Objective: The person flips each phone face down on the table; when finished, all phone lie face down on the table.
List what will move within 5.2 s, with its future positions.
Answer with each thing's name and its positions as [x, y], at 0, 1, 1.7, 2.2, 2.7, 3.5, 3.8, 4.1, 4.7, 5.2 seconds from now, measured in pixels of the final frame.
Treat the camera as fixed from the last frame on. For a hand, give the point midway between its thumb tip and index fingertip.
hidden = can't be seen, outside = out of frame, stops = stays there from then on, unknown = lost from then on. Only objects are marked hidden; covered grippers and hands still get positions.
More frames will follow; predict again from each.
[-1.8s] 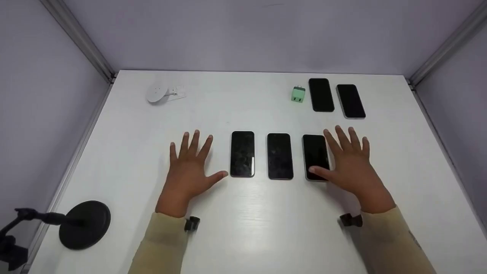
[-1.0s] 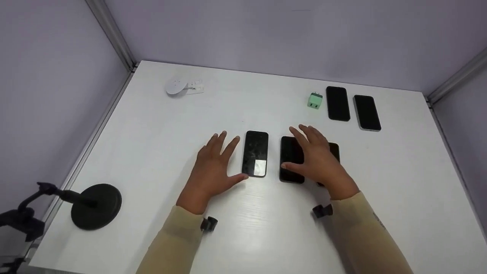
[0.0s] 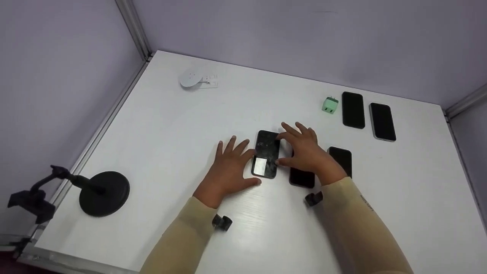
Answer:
pink phone: [266, 155] [263, 155] [262, 156] [263, 150] [259, 149] [254, 142] [248, 142] [242, 145] [235, 150] [233, 150]
left hand: [259, 165] [258, 167] [258, 167] [257, 163] [260, 163] [247, 157] [239, 155] [231, 156] [222, 158] [224, 162]
right hand: [277, 149] [272, 154] [273, 152] [274, 146] [268, 142] [262, 133] [266, 133] [258, 132] [245, 135] [243, 138]

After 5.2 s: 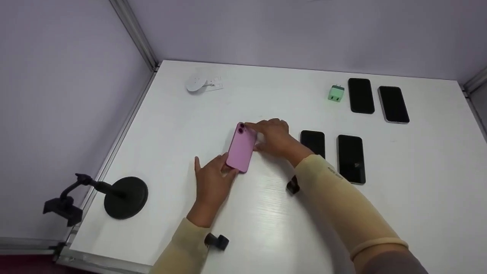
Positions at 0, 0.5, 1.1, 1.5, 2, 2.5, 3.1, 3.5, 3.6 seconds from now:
pink phone: [241, 148] [241, 149] [231, 149] [219, 149] [220, 144] [222, 139] stops
left hand: [234, 160] [237, 162] [230, 164] [219, 163] [218, 158] [219, 152] stops
right hand: [250, 135] [248, 136] [239, 136] [227, 136] [229, 133] [230, 127] [239, 126] [299, 135] [315, 145]

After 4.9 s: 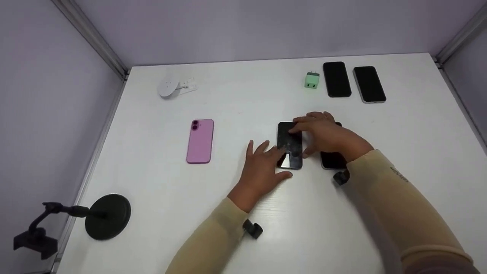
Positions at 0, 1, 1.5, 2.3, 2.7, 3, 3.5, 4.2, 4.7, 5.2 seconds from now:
pink phone: [290, 145] [288, 142] [283, 141] [278, 137] [268, 139] [265, 140] [261, 143] [254, 148] [240, 143] [235, 142]
left hand: [287, 160] [286, 158] [287, 156] [275, 152] [263, 151] [258, 152] [253, 157] [247, 164] [234, 158] [230, 157]
right hand: [298, 143] [295, 136] [289, 134] [280, 122] [273, 125] [272, 126] [268, 130] [257, 132] [243, 127] [236, 127]

